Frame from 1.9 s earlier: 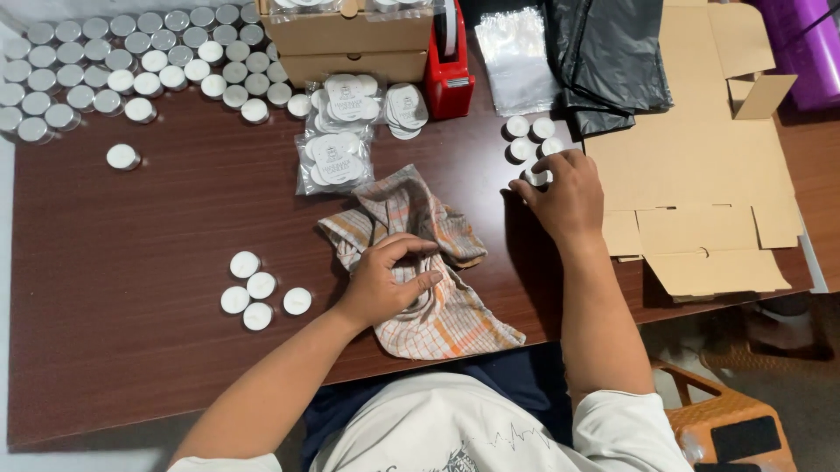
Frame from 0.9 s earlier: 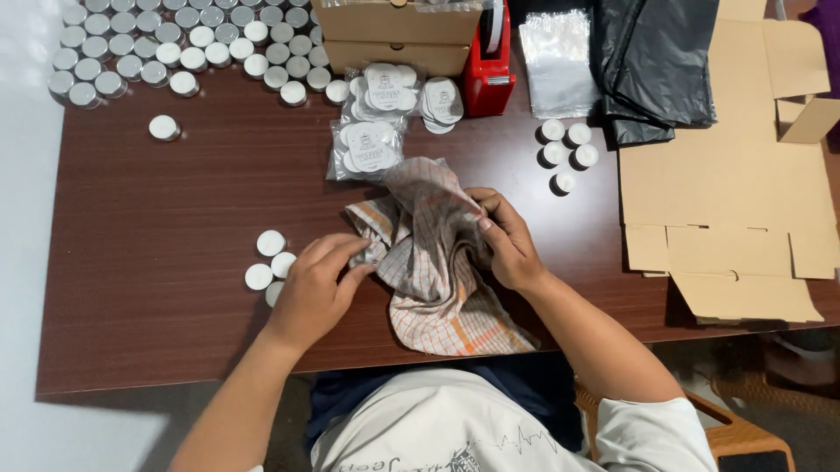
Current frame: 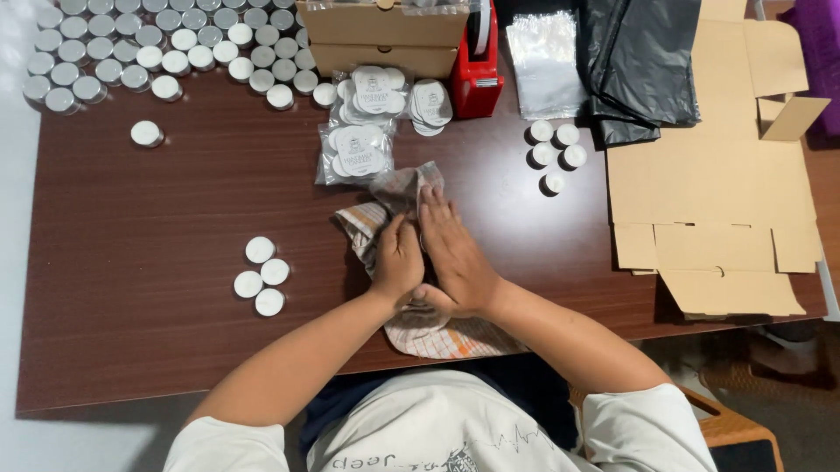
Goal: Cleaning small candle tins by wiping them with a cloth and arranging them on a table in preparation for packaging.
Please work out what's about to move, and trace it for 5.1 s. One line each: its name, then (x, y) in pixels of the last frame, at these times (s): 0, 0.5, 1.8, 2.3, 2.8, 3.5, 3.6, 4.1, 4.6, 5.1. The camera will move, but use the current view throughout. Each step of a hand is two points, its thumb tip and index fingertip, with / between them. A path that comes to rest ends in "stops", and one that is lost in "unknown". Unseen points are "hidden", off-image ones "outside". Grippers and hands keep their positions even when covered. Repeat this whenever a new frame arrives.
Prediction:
small candle tin: (397, 243) (417, 236) (425, 236) hidden hidden hidden hidden (431, 225) (434, 220) (429, 228)
left hand: (402, 217)/(424, 227) (407, 206)/(435, 218) (416, 201)/(434, 232) (401, 219)/(415, 230) (400, 203)/(430, 212) (405, 198)/(425, 205) (407, 202)/(423, 202) (434, 219)/(432, 206) (438, 223)/(435, 205) (421, 206)/(430, 215)
right hand: (414, 302)/(420, 207) (411, 296)/(417, 209) (455, 224)/(452, 215) (417, 281)/(407, 250) (406, 287)/(398, 244) (432, 236)/(427, 228) (426, 238)/(423, 228) (440, 237)/(436, 217) (450, 219)/(445, 212) (442, 215)/(439, 208)

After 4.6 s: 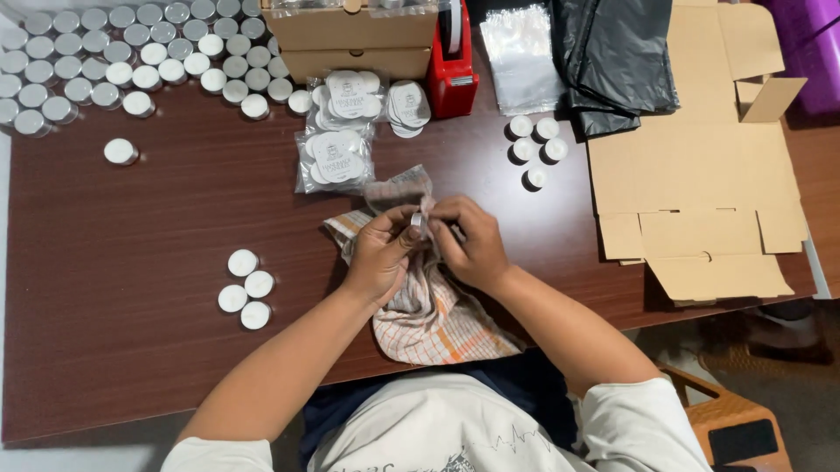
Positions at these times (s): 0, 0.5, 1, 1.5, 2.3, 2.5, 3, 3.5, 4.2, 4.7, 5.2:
small candle tin: (417, 223) (414, 232) (413, 239) (411, 237) (426, 235) (548, 162) (557, 170) stops
small candle tin: (241, 264) (241, 264) (241, 264) (241, 264) (241, 264) (241, 264) (241, 264) (241, 264) (242, 262) (409, 226) (411, 223)
left hand: (422, 226)/(419, 208) (405, 209)/(415, 218) (405, 210)/(415, 229) (404, 207)/(413, 227) (423, 227)/(420, 234) (405, 212)/(425, 229) (415, 212)/(431, 228) (430, 219)/(433, 238) (258, 261)/(234, 244) (417, 225)/(417, 202) (415, 224)/(419, 211)
right hand: (433, 221)/(427, 214) (425, 218)/(422, 211) (425, 224)/(421, 216) (424, 225)/(420, 217) (426, 255)/(425, 224) (537, 177)/(558, 148) (556, 190)/(571, 164) (435, 227)/(428, 198) (454, 210)/(442, 208) (470, 215)/(464, 217) (432, 228)/(415, 193)

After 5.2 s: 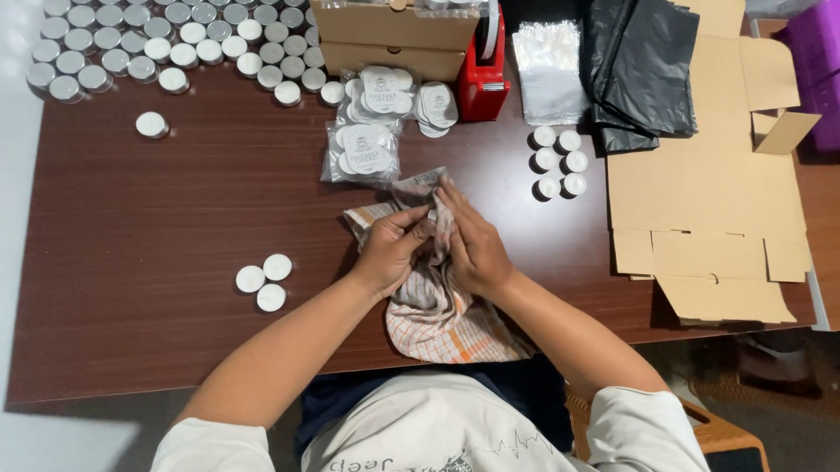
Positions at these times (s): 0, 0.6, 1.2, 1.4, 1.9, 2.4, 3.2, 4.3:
small candle tin: (430, 219) (435, 226) (439, 234) (437, 229) (429, 217) (426, 212) (437, 229) (434, 224)
left hand: (435, 220)/(439, 208) (444, 231)/(447, 219) (445, 235)/(442, 213) (438, 231)/(435, 211) (436, 228)/(431, 200) (428, 222)/(425, 200) (445, 236)/(444, 219) (438, 230)/(436, 207)
right hand: (452, 226)/(438, 190) (455, 223)/(441, 219) (458, 216)/(446, 216) (457, 220)/(451, 196) (449, 219)/(444, 199) (446, 224)/(441, 204) (457, 217)/(442, 221) (458, 216)/(451, 209)

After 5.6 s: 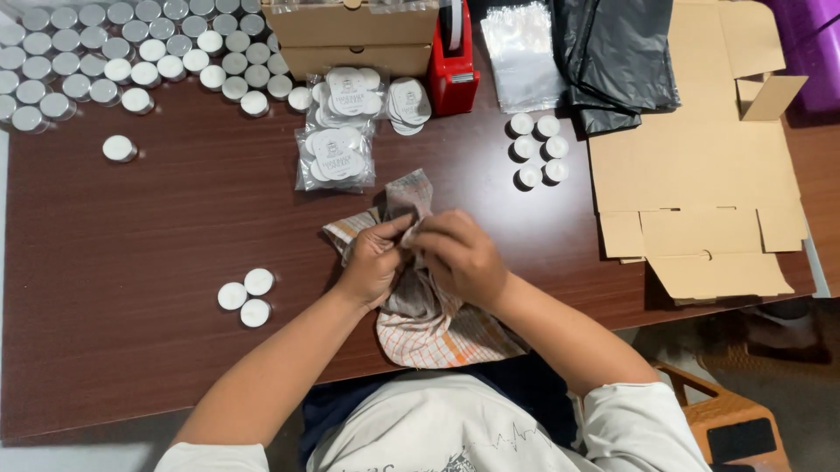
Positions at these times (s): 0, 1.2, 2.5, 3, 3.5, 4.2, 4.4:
small candle tin: (408, 240) (416, 225) (503, 127) (497, 121) (490, 130) stops
left hand: (418, 242)/(416, 214) (415, 221)/(420, 209) (428, 238)/(421, 209) (430, 240)/(424, 215) (428, 240)/(423, 216) (296, 286)/(283, 249) (271, 286)/(269, 260)
right hand: (420, 239)/(408, 241) (435, 215)/(423, 210) (488, 137)/(497, 112) (494, 128)/(500, 109) (484, 154)/(487, 125) (449, 211)/(434, 201) (440, 216)/(424, 206)

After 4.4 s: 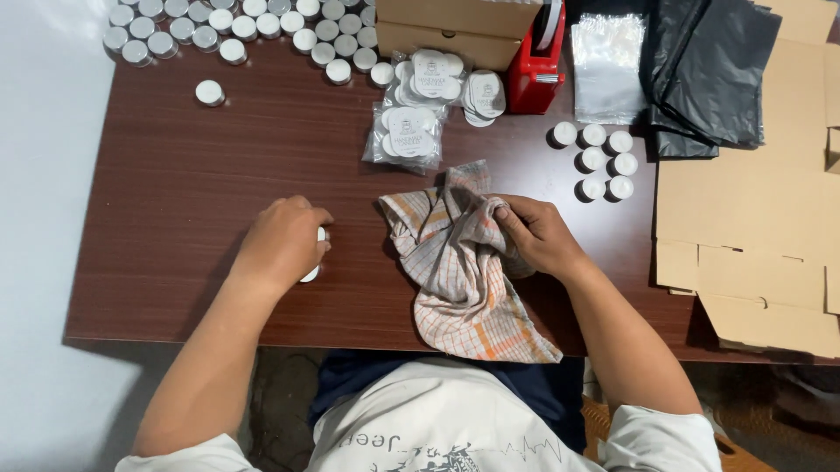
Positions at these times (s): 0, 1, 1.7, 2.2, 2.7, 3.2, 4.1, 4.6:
small candle tin: (319, 236) hidden hidden hidden (449, 226) (449, 221) (455, 232) (458, 233)
left hand: (322, 245)/(324, 221) (472, 196)/(476, 188) (459, 192)/(481, 193) (438, 202)/(456, 203) (444, 193)/(451, 187) (449, 194)/(462, 192) (445, 203)/(457, 228) (451, 205)/(465, 228)
right hand: (499, 208)/(484, 197) (461, 235)/(476, 177) (458, 235)/(453, 187) (461, 227)/(453, 222) (466, 220)/(451, 209) (471, 238)/(452, 226) (475, 210)/(463, 206) (476, 219)/(466, 216)

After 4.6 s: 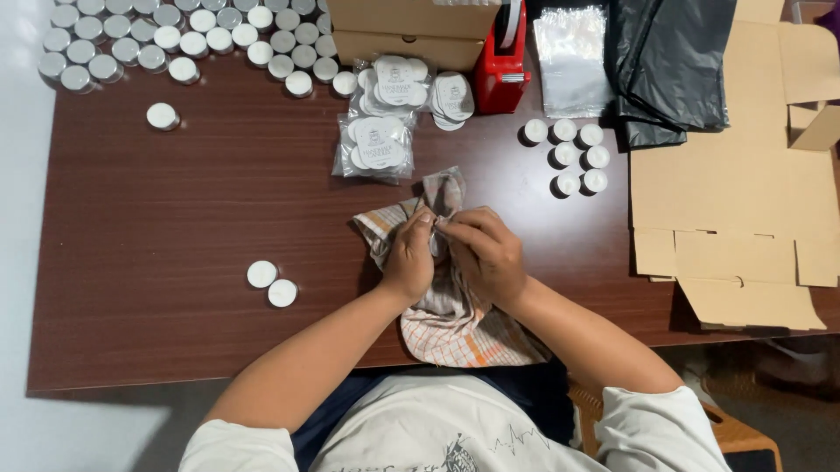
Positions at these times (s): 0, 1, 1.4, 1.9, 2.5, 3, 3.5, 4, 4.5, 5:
small candle tin: (434, 243) (429, 240) (428, 241) (424, 235) (424, 234) (424, 234) (465, 233) (539, 151) stops
left hand: (425, 214)/(442, 236) (415, 213)/(427, 238) (421, 214)/(434, 236) (420, 211)/(427, 237) (428, 212)/(440, 236) (410, 209)/(430, 228) (433, 219)/(454, 243) (446, 228)/(461, 240) (390, 271)/(391, 254) (255, 281)/(270, 253)
right hand: (450, 229)/(440, 227) (452, 237)/(435, 242) (435, 260)/(420, 265) (425, 264)/(409, 268) (442, 255)/(423, 258) (450, 262)/(441, 255) (467, 236)/(468, 220) (545, 159)/(542, 160) (476, 236)/(464, 221) (477, 218)/(466, 211)

